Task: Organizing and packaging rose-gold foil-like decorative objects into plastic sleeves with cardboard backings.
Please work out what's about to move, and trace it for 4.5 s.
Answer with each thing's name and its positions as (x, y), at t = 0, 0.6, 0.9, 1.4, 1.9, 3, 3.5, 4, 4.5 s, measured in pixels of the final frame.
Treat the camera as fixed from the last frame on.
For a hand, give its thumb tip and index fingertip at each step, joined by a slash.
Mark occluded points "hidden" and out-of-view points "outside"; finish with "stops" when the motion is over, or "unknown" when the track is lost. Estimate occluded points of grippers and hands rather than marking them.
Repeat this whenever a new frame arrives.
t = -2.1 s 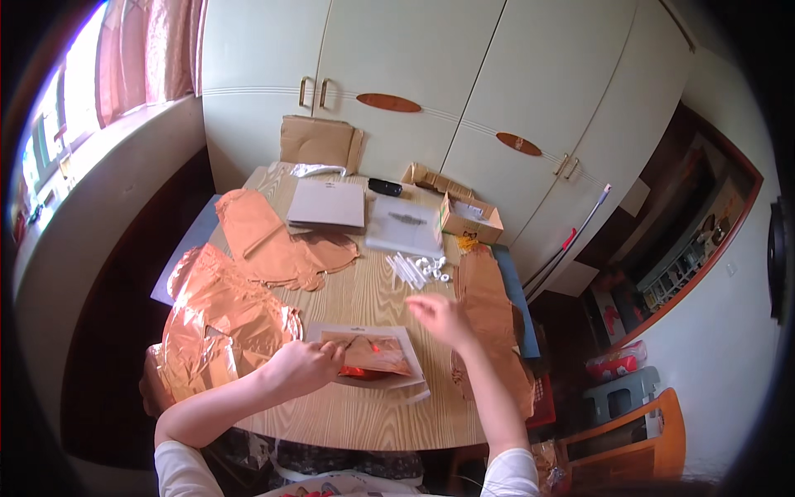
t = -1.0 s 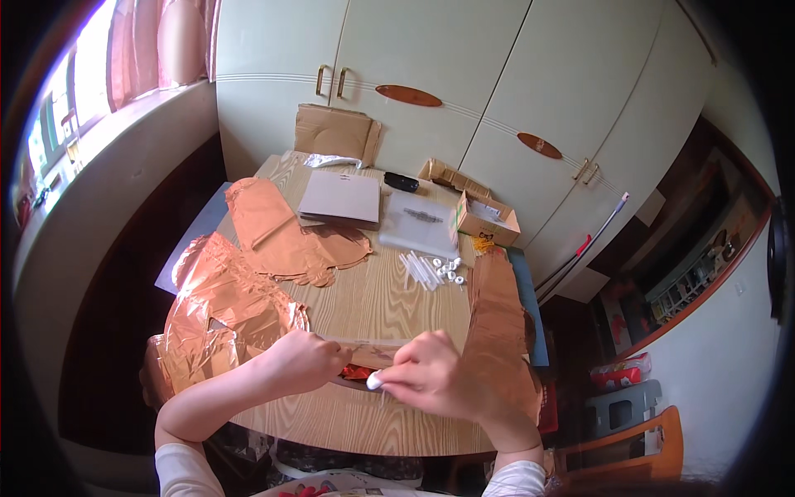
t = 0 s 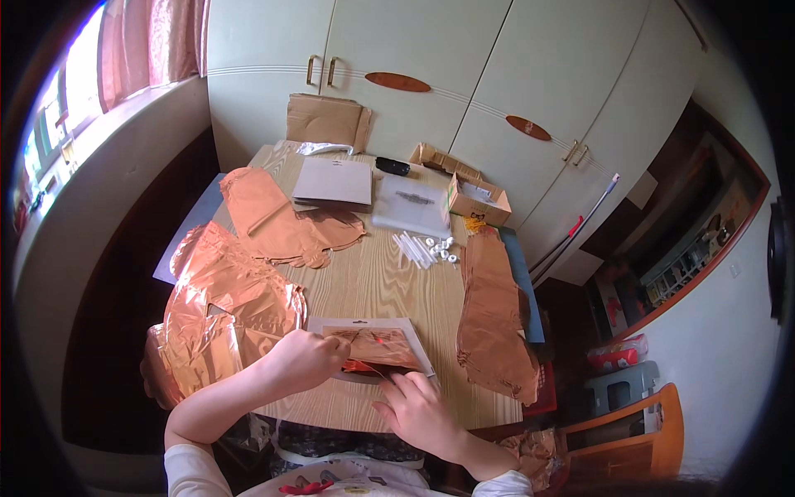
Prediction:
left hand: (332, 361)/(335, 352) (333, 368)/(336, 357) (336, 369)/(339, 356) (333, 383)/(341, 363) (341, 395)/(337, 377) (333, 392)/(333, 375) stops
right hand: (376, 406)/(386, 385) (354, 391)/(376, 375) (362, 386)/(384, 381) (389, 414)/(392, 404) (416, 340)/(414, 335) (433, 418)/(435, 414) (418, 421)/(422, 420) (409, 419)/(408, 396) (406, 405)/(407, 393)

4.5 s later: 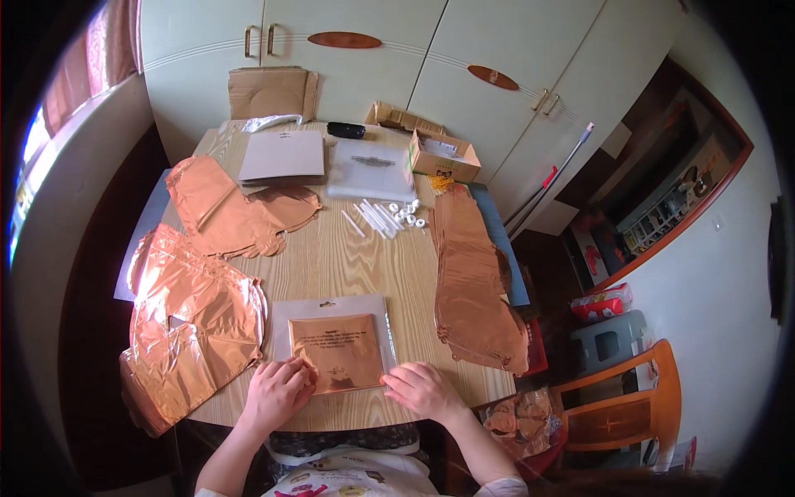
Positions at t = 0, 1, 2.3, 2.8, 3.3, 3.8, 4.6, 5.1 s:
clear sleeve with cardboard backing and folded foil: (333, 348) (338, 347) (341, 349) (342, 364) (343, 367) stops
left hand: (310, 388)/(306, 374) (295, 402)/(296, 387) (299, 415)/(304, 395) (302, 434)/(297, 410) (301, 431)/(297, 411) (294, 423)/(293, 419) (319, 428)/(321, 403) (327, 436)/(315, 401)
right hand: (390, 392)/(389, 379) (389, 387)/(388, 375) (312, 422)/(311, 420) (505, 387)/(506, 387) (402, 429)/(405, 395) (403, 413)/(408, 414) (391, 421)/(375, 407) (401, 421)/(382, 401)

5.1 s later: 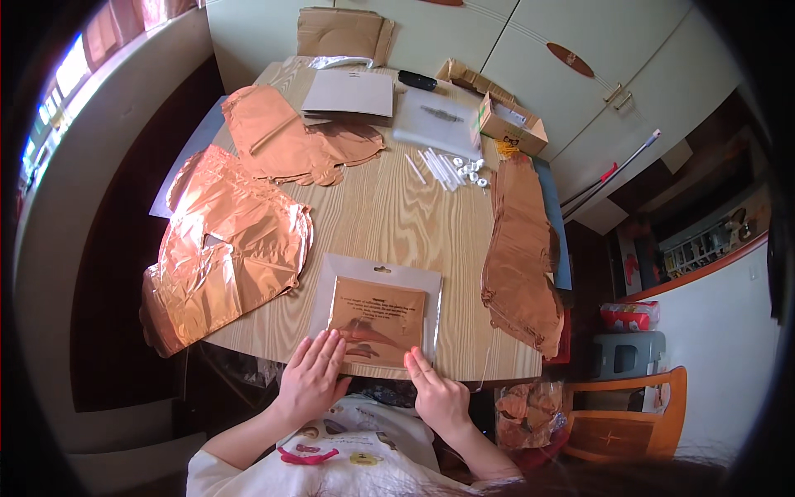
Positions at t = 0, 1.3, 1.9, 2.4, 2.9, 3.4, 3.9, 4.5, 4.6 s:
clear sleeve with cardboard backing and folded foil: (378, 316) (378, 315) (387, 318) (385, 314) (484, 365) (579, 316) hidden hidden hidden
left hand: (345, 380)/(342, 341) (319, 299)/(305, 268) (332, 315)/(337, 293) (336, 301)/(340, 298) (433, 392)/(462, 386) (407, 388)/(430, 383) (348, 355)/(364, 352) (371, 405)/(371, 400) (321, 388)/(325, 390)
right hand: (425, 378)/(411, 354) (424, 323)/(447, 296) (419, 333)/(435, 301) (436, 321)/(427, 316) (494, 414)/(486, 368) (570, 340)/(571, 341) (523, 337)/(525, 338) (423, 388)/(397, 403) (377, 396)/(352, 399)

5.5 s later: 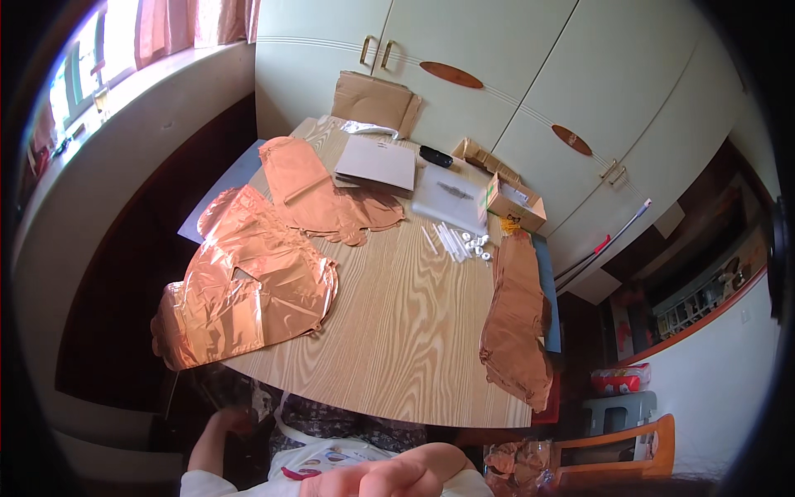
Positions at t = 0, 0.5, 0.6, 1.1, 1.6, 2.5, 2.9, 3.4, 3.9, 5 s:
rose-gold foil letter A balloon: (253, 278) (253, 278) (253, 278) (249, 278) (243, 277) (162, 245) (73, 215) (298, 407) (295, 329) (436, 329)
left hand: (246, 399)/(254, 408) (311, 340)/(302, 318) (315, 329)/(308, 307) (309, 322)/(308, 320) (305, 320)/(303, 314) (92, 216)/(92, 214) (61, 165)/(56, 163) (262, 433)/(253, 439) (265, 199)/(267, 196) (398, 340)/(406, 300)
right hand: outside outside outside (338, 317)/(330, 307) (326, 306)/(329, 304) (306, 335)/(296, 306) (307, 338)/(301, 296) (361, 379)/(376, 276) (353, 390)/(337, 375) (495, 338)/(505, 324)

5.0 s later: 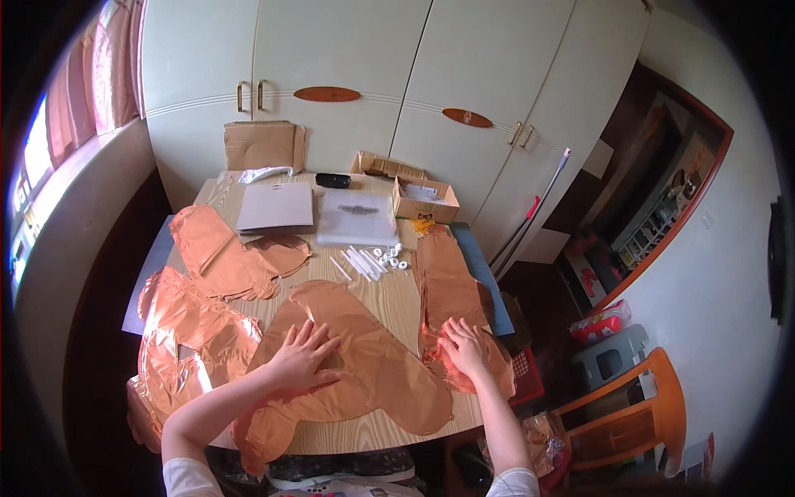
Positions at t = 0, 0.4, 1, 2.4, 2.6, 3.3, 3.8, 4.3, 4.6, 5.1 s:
rose-gold foil letter A balloon: (342, 367) (285, 396) stops
rose-gold foil letter F balloon: (455, 311) (453, 309) (480, 293) (361, 351) (364, 355) (349, 370) (348, 358) stops
thin white plastic straw: (340, 268) (340, 268) (340, 268) (340, 268) (340, 268) (340, 268) (340, 268) (344, 262) (357, 257) (350, 262)
left hand: (338, 374)/(335, 334) (372, 356)/(373, 323) (453, 365)/(460, 337) (311, 323)/(301, 290) (333, 352)/(328, 318) (333, 366)/(329, 328) (336, 364)/(332, 324) (339, 364)/(335, 325) (338, 366)/(333, 326) (334, 359)/(328, 318)
right hand: (439, 341)/(446, 324) (465, 320)/(464, 334) (535, 274)/(526, 276) (337, 429)/(341, 406) (339, 436)/(343, 407) (386, 402)/(395, 378) (388, 385)/(391, 365) (349, 270)/(342, 266) (359, 267)/(356, 263) (340, 485)/(300, 489)

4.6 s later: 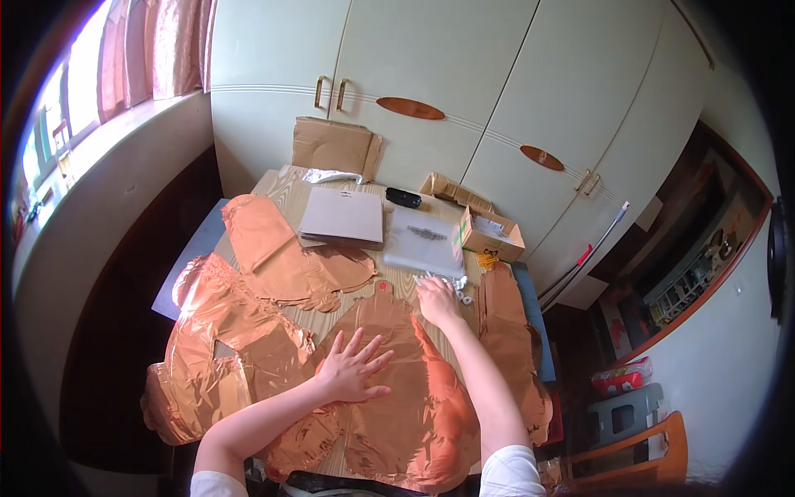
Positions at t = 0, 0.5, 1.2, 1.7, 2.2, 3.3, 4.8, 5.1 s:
rose-gold foil letter L balloon: (283, 262) (283, 262) (283, 262) (278, 253) (273, 254) (277, 252) (451, 239) (488, 327)
left hand: (386, 392)/(388, 351) (384, 385)/(385, 343) (263, 285)/(266, 276) (270, 295)/(271, 284) (275, 296)/(276, 292) (274, 298)/(274, 282) (283, 256)/(277, 225) (270, 225)/(264, 205)
right hand: (420, 293)/(417, 288) outside (303, 294)/(301, 284) (301, 287)/(303, 287) (293, 292)/(296, 288) (305, 269)/(308, 274) (534, 238)/(542, 220) (549, 325)/(551, 316)

